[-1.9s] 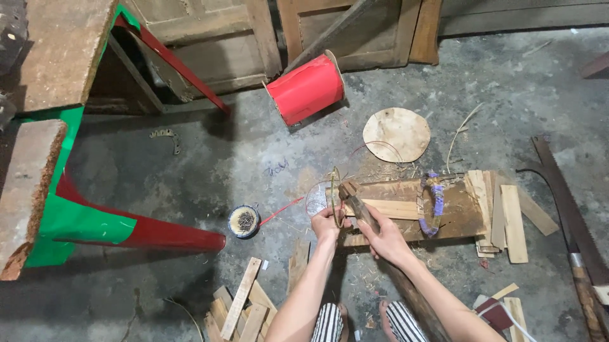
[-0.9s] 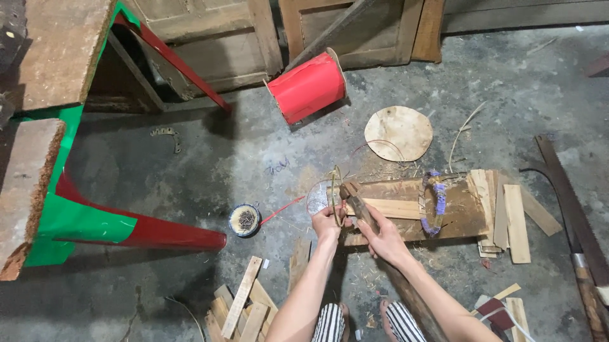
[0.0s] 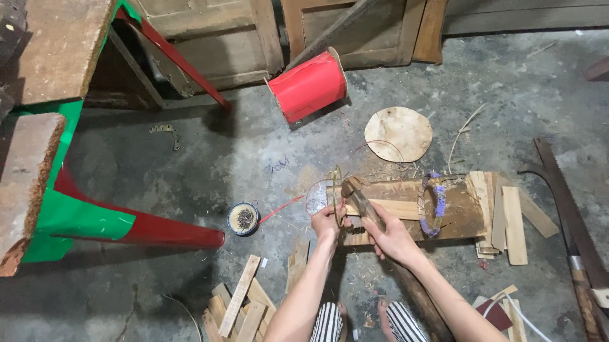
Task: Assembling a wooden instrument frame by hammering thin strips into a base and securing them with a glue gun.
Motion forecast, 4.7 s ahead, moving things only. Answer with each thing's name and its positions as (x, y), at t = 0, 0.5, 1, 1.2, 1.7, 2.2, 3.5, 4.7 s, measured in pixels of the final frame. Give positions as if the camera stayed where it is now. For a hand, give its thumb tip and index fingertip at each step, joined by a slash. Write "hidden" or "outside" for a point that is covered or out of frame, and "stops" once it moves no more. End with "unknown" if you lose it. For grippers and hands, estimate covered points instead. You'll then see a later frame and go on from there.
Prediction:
claw hammer with wooden handle: (396, 265) (397, 266) (396, 266) (397, 266) (396, 267) (396, 269) (430, 303) (444, 298)
left hand: (343, 212)/(340, 208) (343, 211)/(340, 208) (343, 211)/(342, 209) (343, 212)/(340, 208) (343, 213)/(340, 208) (341, 210)/(341, 209) (338, 211)/(339, 206) (348, 200)/(342, 197)
right hand: (367, 222)/(366, 206) (366, 222)/(367, 206) (366, 224)/(366, 208) (367, 220)/(369, 204) (364, 222)/(366, 206) (366, 231)/(366, 216) (422, 304)/(418, 271) (476, 131)/(467, 135)

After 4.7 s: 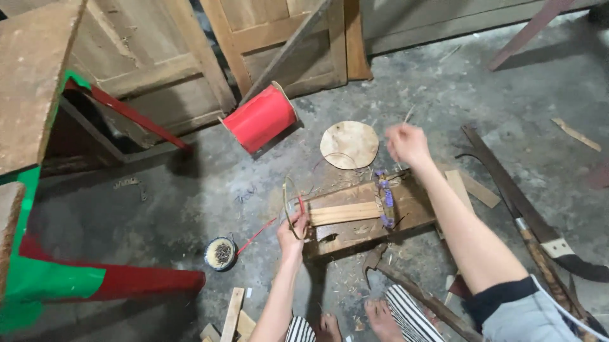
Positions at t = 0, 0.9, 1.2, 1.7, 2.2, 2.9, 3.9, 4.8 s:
thin bamboo hoop with red binding: (294, 209) (296, 224) (299, 219) (290, 217) (296, 210) (284, 206) (306, 212) (291, 198)
wooden slat frame with purple-wrapped hoop: (366, 209) (355, 202) stops
left hand: (303, 215)/(298, 214) (299, 220)/(296, 219) (298, 219)/(295, 218) (299, 219)/(297, 220) (307, 220)/(302, 221) (302, 216)/(301, 212) (324, 233)/(329, 230) (281, 215)/(283, 218)
right hand: (391, 132)/(386, 137) (367, 203)/(370, 195) (371, 202)/(372, 193) (371, 201)/(373, 192) (368, 200)/(373, 191) (368, 199)/(370, 192) (371, 197)/(372, 192) (373, 196)/(372, 192)

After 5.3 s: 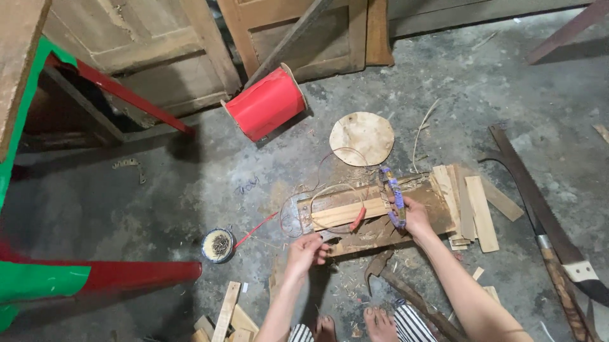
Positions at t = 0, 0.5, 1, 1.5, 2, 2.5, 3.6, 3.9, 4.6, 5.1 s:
wooden slat frame with purple-wrapped hoop: (373, 207) (373, 208) (372, 209) (368, 212) (367, 212) (367, 211) (369, 217) (370, 216) (365, 215) (365, 231)
round pale drum skin: (362, 139) (362, 139) (362, 139) (362, 139) (362, 139) (362, 139) (357, 146) (359, 144) (183, 182) outside
thin curled reddish strip: (320, 166) (317, 177) (289, 195) (162, 306) hidden hidden hidden hidden hidden hidden
left hand: (320, 240)/(320, 237) (283, 224)/(277, 224) (252, 213)/(249, 212) outside (361, 315)/(362, 308) (360, 313)/(361, 304) (341, 156)/(321, 159) (340, 155)/(336, 158) (184, 204)/(185, 194) outside/(145, 326)
right hand: (391, 204)/(392, 199) (394, 205)/(393, 201) (392, 205)/(391, 202) (387, 215)/(385, 205) (386, 216)/(383, 206) (385, 214)/(383, 204) (387, 222)/(387, 211) (389, 219)/(388, 211) (383, 219)/(383, 207) (393, 235)/(385, 223)

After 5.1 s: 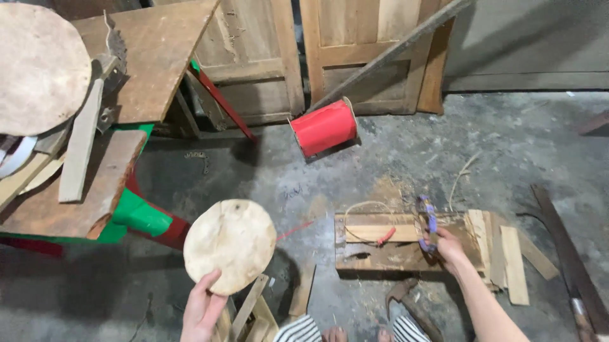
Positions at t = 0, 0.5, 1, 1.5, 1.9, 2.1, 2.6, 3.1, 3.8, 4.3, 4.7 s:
wooden slat frame with purple-wrapped hoop: (405, 232) (399, 229) (403, 219) (406, 218) (403, 215) (402, 215) (404, 216) (397, 217) (399, 215) stops
round pale drum skin: (229, 246) (207, 321) (177, 321) (134, 332) (157, 320) stops
left hand: (217, 275)/(221, 257) (209, 328)/(210, 309) outside/(180, 330) outside (267, 338)/(249, 320) (260, 339)/(243, 321) (253, 337)/(231, 321) (324, 249)/(324, 239) (342, 208)/(328, 208) (349, 214)/(333, 203) (347, 214)/(340, 207)
right hand: (432, 239)/(425, 228) (440, 218)/(429, 213) (454, 209)/(431, 209) (450, 216)/(432, 220) (430, 249)/(431, 231) (429, 253)/(431, 233) (432, 253)/(434, 233) (433, 219)/(427, 214) (420, 217)/(415, 215) stops

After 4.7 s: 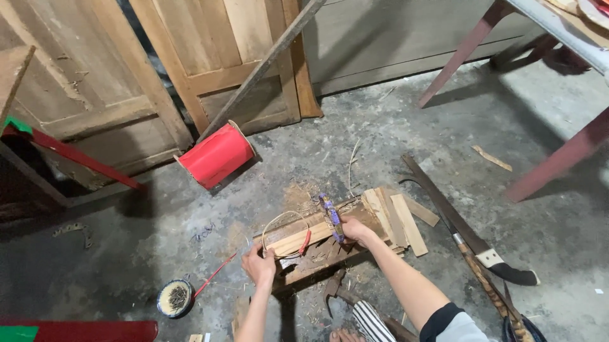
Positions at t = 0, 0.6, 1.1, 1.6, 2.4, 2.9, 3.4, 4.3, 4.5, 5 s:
thin bamboo hoop with red binding: (286, 235) (286, 235) (286, 235) (282, 228) (277, 239) (275, 244) (275, 246) (275, 248) (272, 249) (270, 250)
wooden slat frame with purple-wrapped hoop: (317, 231) (317, 233) (305, 241) (316, 232) (320, 231) stops
right hand: (337, 227)/(330, 228) (356, 209)/(349, 203) (300, 208)/(285, 207) (298, 244)/(304, 227) (288, 251)/(286, 250) (285, 259)/(283, 258) (280, 265)/(279, 261) (278, 269)/(276, 264) (276, 269)/(274, 265) (284, 251)/(279, 250)

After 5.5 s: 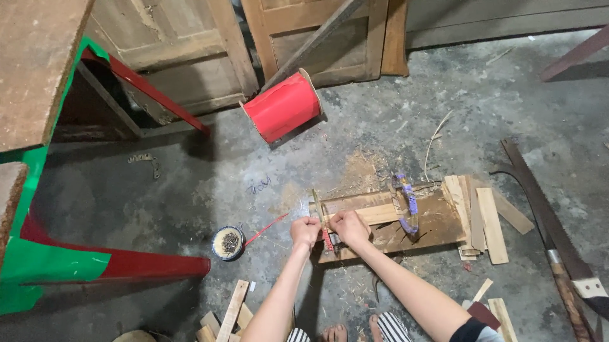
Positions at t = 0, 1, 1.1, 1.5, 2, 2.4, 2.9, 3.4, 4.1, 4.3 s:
pale wooden slat: (233, 311) (233, 311) (233, 311) (233, 311) (233, 311) (228, 316) (220, 307) stops
left hand: (319, 225)/(320, 222) (319, 224)/(319, 220) (318, 224)/(318, 220) (320, 225)/(318, 222) (278, 267)/(279, 261) (228, 340)/(221, 331) (228, 253)/(225, 248) (233, 247)/(223, 245) (220, 245)/(223, 241) (216, 244)/(216, 236)
right hand: (334, 224)/(331, 227) (332, 241)/(326, 235) stops

